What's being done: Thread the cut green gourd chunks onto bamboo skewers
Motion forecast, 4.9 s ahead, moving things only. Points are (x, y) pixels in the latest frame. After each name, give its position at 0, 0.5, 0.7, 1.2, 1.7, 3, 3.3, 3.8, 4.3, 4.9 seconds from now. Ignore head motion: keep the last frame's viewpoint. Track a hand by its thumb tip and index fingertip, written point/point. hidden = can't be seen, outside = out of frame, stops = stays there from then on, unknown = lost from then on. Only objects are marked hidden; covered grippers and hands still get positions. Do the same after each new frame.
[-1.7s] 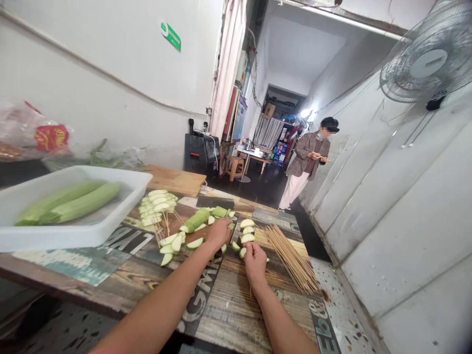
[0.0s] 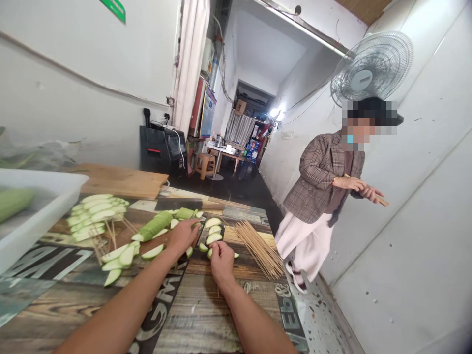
bamboo skewer with gourd chunks: (215, 238) (215, 239) (211, 239) (201, 246) stops
green gourd chunk: hidden (200, 214) (196, 217) stops
left hand: (199, 224)/(200, 221) (198, 221)/(199, 219) (193, 214)/(195, 215) (189, 213)/(189, 213) (191, 213)/(190, 213) (188, 212)/(188, 213) (188, 212)/(189, 213) (190, 213)/(191, 214) stops
right hand: (216, 244)/(208, 247) (215, 246)/(208, 248) (212, 246)/(206, 248) (202, 253)/(197, 258) stops

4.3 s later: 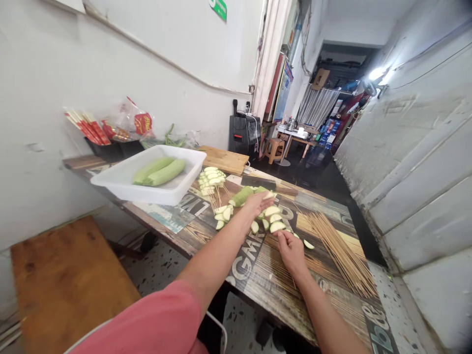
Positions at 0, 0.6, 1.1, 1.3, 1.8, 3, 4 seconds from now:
bamboo skewer with gourd chunks: (277, 226) (278, 226) (277, 225) (277, 225) (278, 225) (279, 226) (289, 219)
green gourd chunk: (270, 196) (271, 195) (271, 197) (271, 197) (272, 199) (275, 202) (288, 196)
left hand: (268, 192)/(269, 194) (269, 193)/(270, 195) (272, 195)/(272, 195) (273, 193)/(274, 195) (274, 194)/(275, 196) (278, 197)/(278, 200) (273, 191)/(275, 192)
right hand: (278, 233)/(273, 236) (278, 232)/(273, 236) (279, 231)/(273, 236) (278, 231)/(272, 236) (278, 232)/(273, 237) (280, 232)/(275, 237) (290, 226)/(283, 227)

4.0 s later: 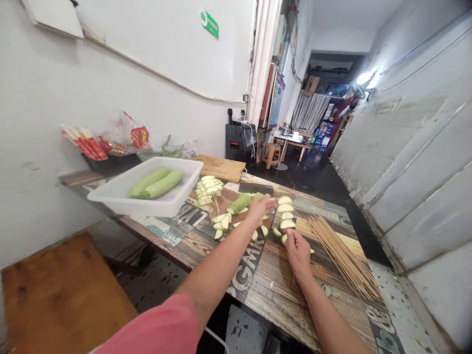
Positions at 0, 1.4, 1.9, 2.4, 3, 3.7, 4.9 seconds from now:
bamboo skewer with gourd chunks: (288, 223) (228, 182) (215, 187) stops
green gourd chunk: (285, 201) (218, 174) (207, 175) stops
short sliced gourd section: (258, 198) (258, 198) (258, 198) (258, 198) (258, 198) (264, 199) (258, 216)
right hand: (288, 231)/(282, 232) (229, 191)/(233, 195) (213, 188)/(218, 193) (325, 234)/(328, 234) (327, 240)/(328, 245) (319, 236)/(316, 238) (318, 236)/(317, 238)

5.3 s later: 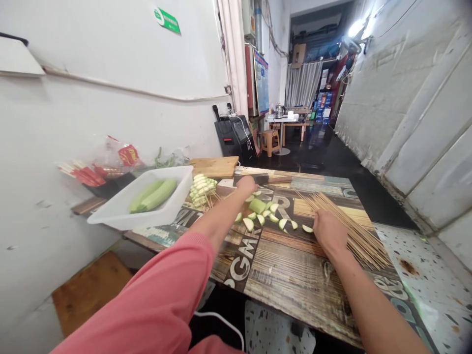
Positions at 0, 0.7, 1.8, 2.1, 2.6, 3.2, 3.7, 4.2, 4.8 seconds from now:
bamboo skewer: (314, 211) (315, 212) (312, 207) (302, 208) (287, 216) (285, 218) (286, 211) (289, 214) (289, 215)
green gourd chunk: hidden hidden (282, 201) (266, 184) (265, 188) (267, 185) (261, 179) (263, 182) (265, 184)
left hand: (259, 186)/(251, 184) (261, 198)/(261, 195) (286, 202)/(280, 198) (268, 184)/(268, 180) (264, 188)/(264, 188) (263, 184)/(264, 186) (258, 180)/(258, 181) (261, 180)/(267, 187) (263, 184)/(265, 183)
right hand: (316, 215)/(317, 219) (317, 215)/(318, 218) (315, 214)/(312, 209) (303, 214)/(301, 206) (290, 223)/(287, 215) (288, 224)/(285, 215) (290, 222)/(287, 211) stops

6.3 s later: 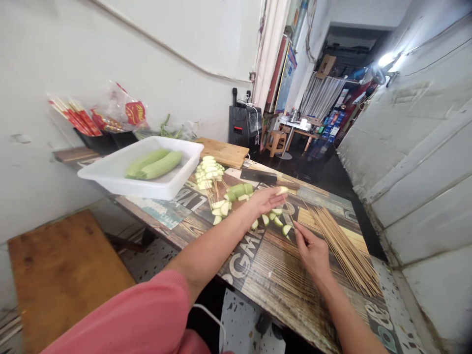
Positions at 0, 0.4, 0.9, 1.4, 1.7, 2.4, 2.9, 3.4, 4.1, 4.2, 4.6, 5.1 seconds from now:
bamboo skewer: (295, 226) (295, 228) (295, 237) (291, 235) (285, 239) (287, 244) (287, 246) (292, 246) (302, 242) (303, 242) (308, 240) (295, 238)
green gourd chunk: (282, 190) (283, 192) (281, 192) (278, 189) (276, 189) (280, 194) (282, 197) (289, 205) (300, 210) (302, 211) (308, 214) (289, 216)
left hand: (280, 190)/(281, 189) (282, 191)/(281, 190) (282, 187)/(280, 189) (278, 185)/(277, 186) (276, 186)/(276, 187) (281, 190)/(281, 192) (283, 193)/(283, 194) (289, 200)/(289, 201) (294, 201)/(294, 206) (289, 198)/(288, 200) (282, 217)/(279, 215) (277, 186)/(280, 185)
right hand: (297, 232)/(293, 223) (296, 231)/(292, 224) (291, 229)/(285, 229) (284, 223)/(281, 222) (280, 220)/(275, 220) (282, 219)/(278, 223) (283, 221)/(279, 223) (288, 217)/(284, 221) unknown

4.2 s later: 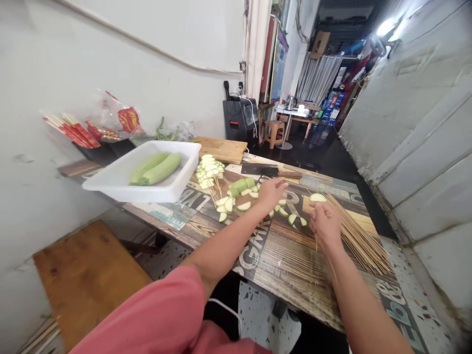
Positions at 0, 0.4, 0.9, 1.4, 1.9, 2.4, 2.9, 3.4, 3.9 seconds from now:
bamboo skewer: (309, 229) (314, 227) (301, 226) (299, 228) stops
green gourd chunk: (306, 199) (313, 202) (293, 205) (290, 209) stops
left hand: (291, 187)/(291, 190) (286, 207)/(284, 206) (279, 177)/(281, 176) (274, 178)/(277, 178) stops

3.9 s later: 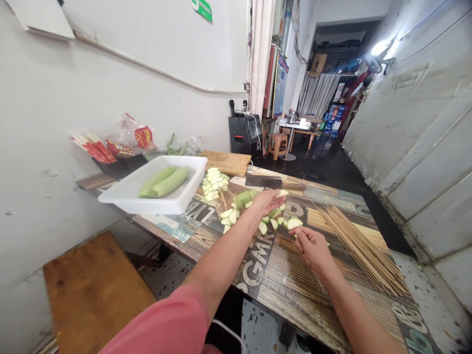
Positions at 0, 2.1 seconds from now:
green gourd chunk: (282, 193) (301, 212)
left hand: (280, 192)/(279, 192) (301, 203)/(302, 209)

